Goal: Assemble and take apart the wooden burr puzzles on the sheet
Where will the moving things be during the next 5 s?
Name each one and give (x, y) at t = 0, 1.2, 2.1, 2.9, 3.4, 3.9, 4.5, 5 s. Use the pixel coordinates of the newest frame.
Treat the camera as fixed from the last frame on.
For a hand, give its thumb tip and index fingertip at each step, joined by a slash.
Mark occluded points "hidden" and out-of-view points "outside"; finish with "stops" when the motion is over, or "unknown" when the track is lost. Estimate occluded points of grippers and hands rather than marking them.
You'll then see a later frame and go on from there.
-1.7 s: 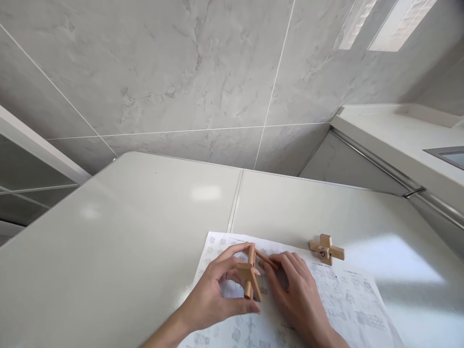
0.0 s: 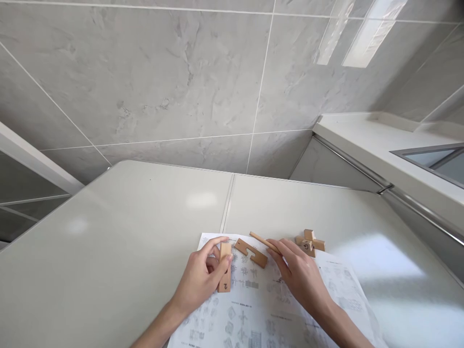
flat wooden piece with oval slot, marked 2: (225, 268) (227, 285) (213, 261) (213, 258) (203, 251) stops
flat notched wooden piece, marked 1: (265, 243) (249, 253) (227, 245) (225, 241) (221, 237) stops
flat wooden piece with T-shaped notch: (252, 253) (245, 265) (219, 252) (219, 249) (212, 244) stops
pale notched square wooden bar: (310, 243) (310, 243) (310, 243) (305, 240) (248, 277) (251, 294) (249, 291) (247, 279)
pale notched square wooden bar, marked 3: (309, 246) (309, 246) (309, 246) (303, 245) (244, 287) (246, 303) (244, 300) (242, 282)
pale notched square wooden bar: (309, 239) (309, 239) (309, 239) (303, 237) (246, 274) (249, 291) (247, 287) (248, 279)
left hand: (232, 253)/(231, 249) (249, 309)/(241, 244) (229, 255)/(224, 230) (227, 255)/(227, 232) (255, 311)/(249, 257) outside/(261, 277) outside/(262, 275) (250, 314)/(248, 251)
right hand: (271, 248)/(266, 250) (259, 263)/(249, 249) (282, 259)/(271, 256) (312, 238)/(317, 253) (258, 282)/(257, 285) (253, 323)/(256, 331) (247, 313)/(256, 325) (246, 296)/(246, 302)

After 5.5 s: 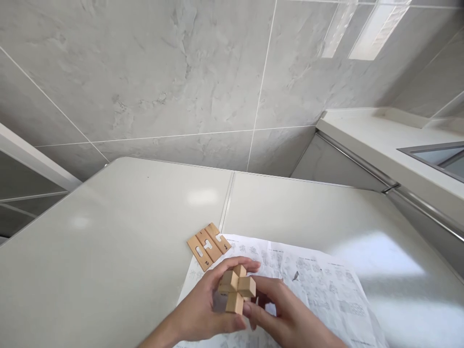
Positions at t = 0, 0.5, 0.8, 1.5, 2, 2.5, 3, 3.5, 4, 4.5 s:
pale notched square wooden bar: (238, 287) (241, 297) (239, 287) (245, 310) (236, 307) (234, 287) (243, 283) (240, 276) (242, 298) (239, 278)
pale notched square wooden bar, marked 3: (235, 287) (237, 295) (236, 287) (237, 306) (229, 304) (230, 291) (245, 291) (237, 277) (239, 293) (232, 284)
pale notched square wooden bar: (237, 290) (238, 301) (240, 291) (242, 313) (234, 309) (234, 286) (242, 277) (239, 272) (240, 301) (238, 279)
left hand: (251, 335)/(253, 264) outside/(258, 282) (257, 326)/(253, 265) outside/(258, 284) outside/(247, 285) (252, 318)/(239, 265) (254, 338)/(242, 253) (242, 302)/(248, 257) outside/(249, 263) (257, 313)/(235, 251)
right hand: (236, 304)/(241, 315) (236, 318)/(248, 333) (248, 295)/(247, 292) (249, 312)/(248, 341) (244, 310)/(239, 336) (253, 275)/(249, 285) (255, 281)/(248, 288) (250, 286)/(247, 298) (242, 321)/(248, 344) (247, 295)/(251, 309)

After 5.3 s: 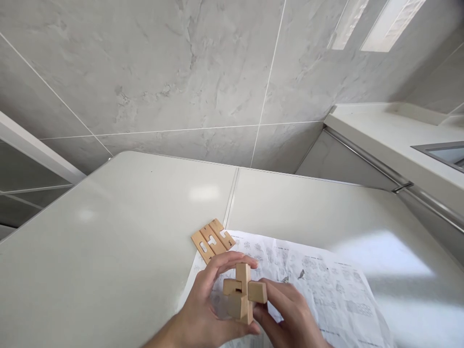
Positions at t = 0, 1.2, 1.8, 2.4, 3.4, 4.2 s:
pale notched square wooden bar: (247, 290) (259, 305) (261, 290) (261, 291) (260, 260) (260, 260)
pale notched square wooden bar, marked 3: (239, 301) (242, 313) (244, 292) (241, 299) (239, 275) (236, 282)
pale notched square wooden bar: (244, 292) (251, 295) (254, 279) (252, 289) (244, 268) (245, 285)
left hand: (263, 346)/(243, 259) outside/(252, 271) (256, 315)/(249, 289) (259, 333)/(250, 263) (251, 298)/(235, 246) (257, 330)/(240, 261)
right hand: (248, 299)/(257, 316) (275, 334)/(237, 288) (269, 314)/(240, 276) (271, 312)/(241, 278) (261, 281)/(249, 270) (251, 295)/(254, 296)

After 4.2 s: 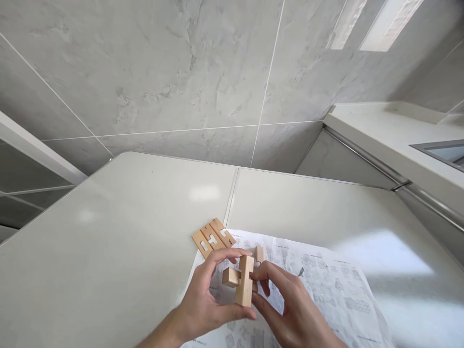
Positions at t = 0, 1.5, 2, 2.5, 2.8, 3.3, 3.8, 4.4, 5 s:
flat wooden piece with oval slot, marked 2: (202, 245) (202, 245) (202, 245) (202, 245) (202, 245) (202, 245) (207, 248) (209, 246) (278, 282)
flat notched wooden piece, marked 1: (223, 233) (223, 233) (223, 233) (223, 233) (223, 233) (223, 233) (225, 230) (227, 231) (304, 273)
flat wooden piece with T-shaped notch: (212, 238) (212, 238) (212, 238) (212, 238) (212, 238) (212, 238) (216, 239) (220, 240) (295, 283)
pale notched square wooden bar: (260, 258) (259, 266) (256, 278) (200, 266) (202, 265) (200, 258) stops
pale notched square wooden bar, marked 3: (236, 279) (251, 267) (246, 278) (191, 272) (193, 272) (193, 266) stops
pale notched square wooden bar: (245, 280) (244, 268) (238, 281) (183, 281) (186, 282) (192, 274) stops
left hand: (258, 325)/(240, 259) (253, 293)/(254, 252) (253, 292)/(258, 260) (202, 279)/(188, 254) (205, 278)/(190, 252) (183, 260)/(179, 244) (217, 252)/(217, 228) (225, 249)/(229, 228) (295, 305)/(311, 273)
right hand: (251, 291)/(254, 293) (275, 286)/(266, 280) (276, 291)/(269, 296) (319, 289)/(306, 279) (327, 285)/(316, 285) (328, 276)/(318, 282) (329, 274)/(318, 278) (328, 276)/(319, 279) (329, 278)/(321, 282)

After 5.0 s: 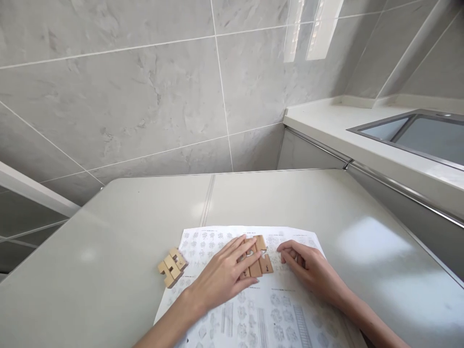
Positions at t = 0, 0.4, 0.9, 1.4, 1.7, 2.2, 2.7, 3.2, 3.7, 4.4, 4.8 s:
flat wooden piece with oval slot, marked 2: (244, 266) (245, 263) (239, 248) (246, 256) (245, 260) (244, 264) (258, 284) (257, 279) (257, 276) (257, 275) (249, 270)
flat notched wooden piece, marked 1: (265, 254) (268, 256) (272, 260) (261, 290) (261, 291) (263, 286) (264, 285) (267, 283) (265, 280) (263, 277) (258, 274)
flat wooden piece with T-shaped notch: (254, 262) (255, 252) stops
left hand: (256, 281)/(265, 251) (255, 289)/(250, 241) (219, 240)/(245, 237) (228, 248)/(258, 251) (227, 251)/(258, 253) (231, 266)/(255, 254) (253, 321)/(260, 261) (254, 268)/(263, 262) (256, 267)/(269, 271) (254, 264)/(267, 278) (247, 255)/(254, 271)
right hand: (283, 253)/(280, 259) (275, 273)/(267, 257) (275, 280)/(271, 266) (265, 321)/(262, 300) (272, 315)/(262, 303) (279, 298)/(259, 276) (269, 283)/(265, 285) (265, 286)/(264, 284) (264, 284)/(266, 285) (262, 283)/(263, 282) (266, 279)/(262, 270)

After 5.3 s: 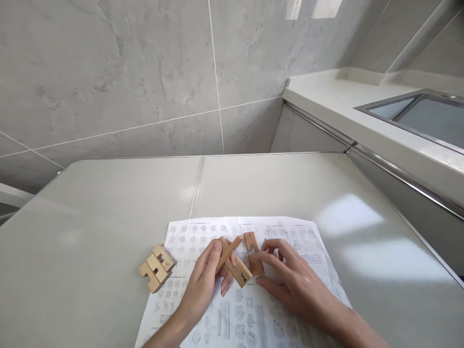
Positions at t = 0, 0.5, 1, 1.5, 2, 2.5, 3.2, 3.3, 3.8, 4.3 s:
flat wooden piece with oval slot, marked 2: (229, 253) (228, 256) (237, 262) (247, 269) (255, 273) (255, 276) (255, 280) (254, 278) (258, 283) (293, 229)
flat notched wooden piece, marked 1: (236, 266) (234, 271) (239, 278) (244, 285) (246, 290) (245, 292) (242, 273) (241, 270) (244, 276) (286, 223)
flat wooden piece with T-shaped notch: (254, 254) (254, 256) (258, 261) (260, 263) (251, 276) (251, 279) (246, 294) (245, 292) (249, 292) (287, 232)
left hand: (224, 242)/(233, 265) (223, 244)/(232, 268) (231, 252)/(237, 269) (237, 262)/(245, 270) (241, 267)/(243, 278) (240, 266)/(243, 277) (236, 263)/(242, 274) (235, 261)/(242, 272) (239, 269)/(244, 277) (232, 257)/(237, 251)
right hand: (265, 277)/(253, 262) (261, 274)/(254, 262) (264, 272)/(259, 244) (264, 280)/(255, 246) (254, 306)/(247, 254) (253, 308)/(247, 258) (245, 323)/(246, 263) (246, 320)/(249, 262) (247, 323)/(251, 249) (282, 242)/(292, 214)

